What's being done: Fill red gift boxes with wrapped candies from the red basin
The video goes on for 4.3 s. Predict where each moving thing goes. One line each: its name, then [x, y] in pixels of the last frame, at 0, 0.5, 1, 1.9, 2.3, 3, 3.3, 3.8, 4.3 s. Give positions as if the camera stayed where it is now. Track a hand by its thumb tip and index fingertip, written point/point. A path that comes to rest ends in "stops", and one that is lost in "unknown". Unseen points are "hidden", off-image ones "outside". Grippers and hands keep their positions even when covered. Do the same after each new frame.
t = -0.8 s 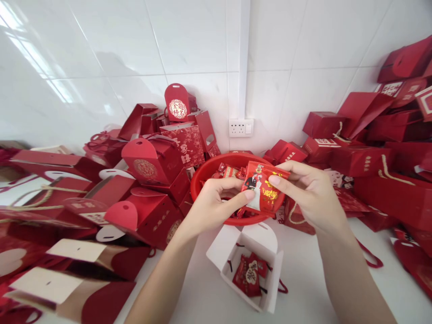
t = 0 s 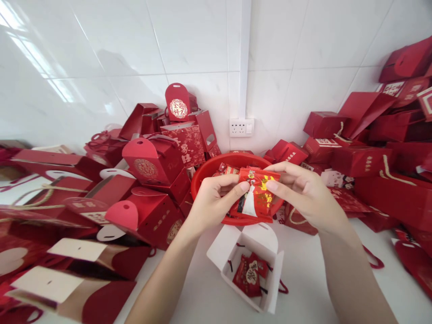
red candy packet with bride and groom print: [257, 193] [253, 190] [257, 207] [251, 275] [251, 275] [251, 275] [251, 275] hidden hidden
red gift box with cord handles and double-happiness print: [249, 269] [249, 269] [249, 269] [249, 269] [249, 269] [250, 281] [251, 290] [257, 303] [253, 301]
left hand: [252, 185]/[258, 187] [247, 177]/[254, 174] [252, 189]/[257, 187] [242, 187]/[245, 182] [242, 189]/[246, 185] [224, 263]/[220, 234] [227, 285]/[215, 247] [246, 315]/[245, 283] [244, 279]/[237, 256]
right hand: [265, 183]/[261, 176] [258, 200]/[253, 169] [262, 190]/[260, 188] unknown

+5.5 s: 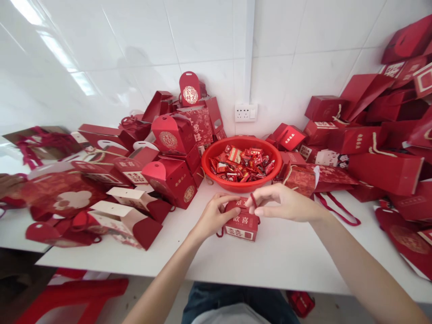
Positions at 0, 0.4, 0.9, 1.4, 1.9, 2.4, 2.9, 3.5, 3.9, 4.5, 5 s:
red gift box with cord handles and double-happiness print: [242, 221] [241, 220] [237, 207] [241, 213] stops
left hand: [239, 208]/[240, 199] [227, 209]/[226, 194] [227, 188]/[231, 176] [246, 190]/[248, 184] [247, 195]/[251, 198] [247, 200]/[248, 207] [240, 192]/[242, 199] [237, 211]/[237, 202] [240, 207]/[236, 212] [236, 208]/[239, 200] [235, 203]/[237, 201]
right hand: [254, 215]/[250, 213] [240, 198]/[247, 203] [246, 186]/[244, 189] [252, 180]/[245, 178] [256, 205]/[262, 210] [260, 213]/[261, 220] [265, 195]/[262, 201] [262, 207]/[260, 203] [248, 200]/[255, 196] [256, 205]/[258, 208] [260, 217]/[265, 214]

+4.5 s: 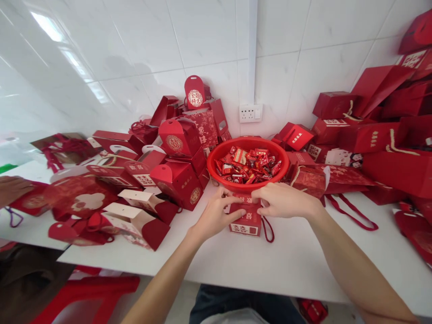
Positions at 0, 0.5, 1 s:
right hand: [263, 207]/[265, 210] [267, 219]/[272, 216] [256, 205]/[252, 208]

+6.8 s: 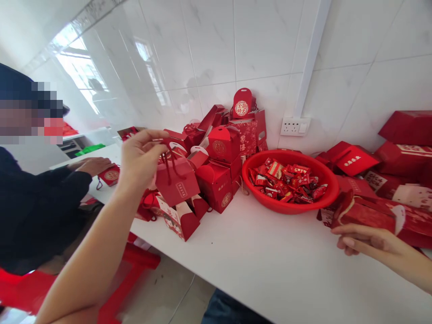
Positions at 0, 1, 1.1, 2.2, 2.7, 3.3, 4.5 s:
red gift box with cord handles and double-happiness print: [177, 180] [194, 122] [195, 122] [190, 118] [194, 119] stops
left hand: [169, 148]/[170, 137] [182, 98]/[185, 94] [186, 100]/[188, 96] [202, 110]/[182, 97] [225, 88]/[222, 75] unknown
right hand: [342, 239]/[329, 236] [336, 232]/[328, 231] [336, 231]/[328, 232] [338, 235]/[329, 234] [336, 232]/[331, 233] outside [367, 155]/[371, 154]

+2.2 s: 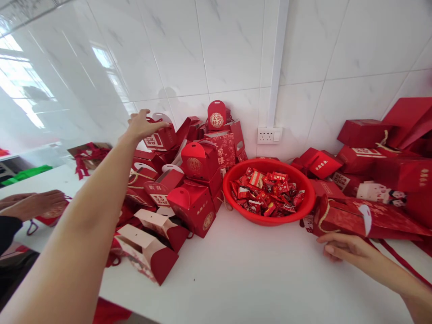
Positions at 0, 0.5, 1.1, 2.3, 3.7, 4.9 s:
red gift box with white interior and cord handles: [317, 163] [317, 163] [317, 163] [317, 163] [277, 273] [264, 272]
left hand: [173, 125]/[149, 112] [195, 104]/[191, 91] unknown
right hand: [324, 247]/[315, 245] [322, 244]/[317, 243] [410, 225]/[407, 228] [334, 161]/[337, 160] [302, 310]/outside [289, 285]/[277, 273]

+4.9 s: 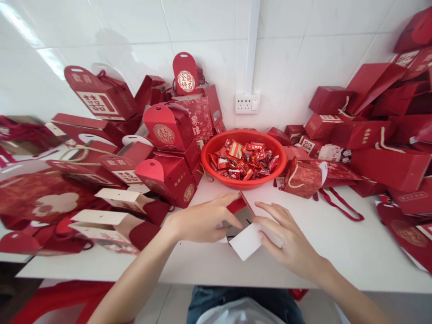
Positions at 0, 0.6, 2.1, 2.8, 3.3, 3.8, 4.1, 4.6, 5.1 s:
red gift box with white interior and cord handles: [242, 225] [237, 217] [242, 211] stops
left hand: [223, 228]/[248, 234] [225, 219]/[226, 183] [243, 181]/[255, 169] [249, 149]/[242, 156] [250, 145]/[240, 156] [239, 148]/[240, 155] [242, 168]/[245, 165] [243, 165]/[247, 163] [242, 150]/[243, 153]
right hand: [261, 229]/[252, 222] [255, 237]/[255, 207] [254, 148]/[255, 148] [249, 153]/[249, 150] [249, 153]/[252, 152] [257, 147]/[261, 145] [260, 145]/[263, 141] [260, 142]/[264, 141] [261, 141]/[263, 141]

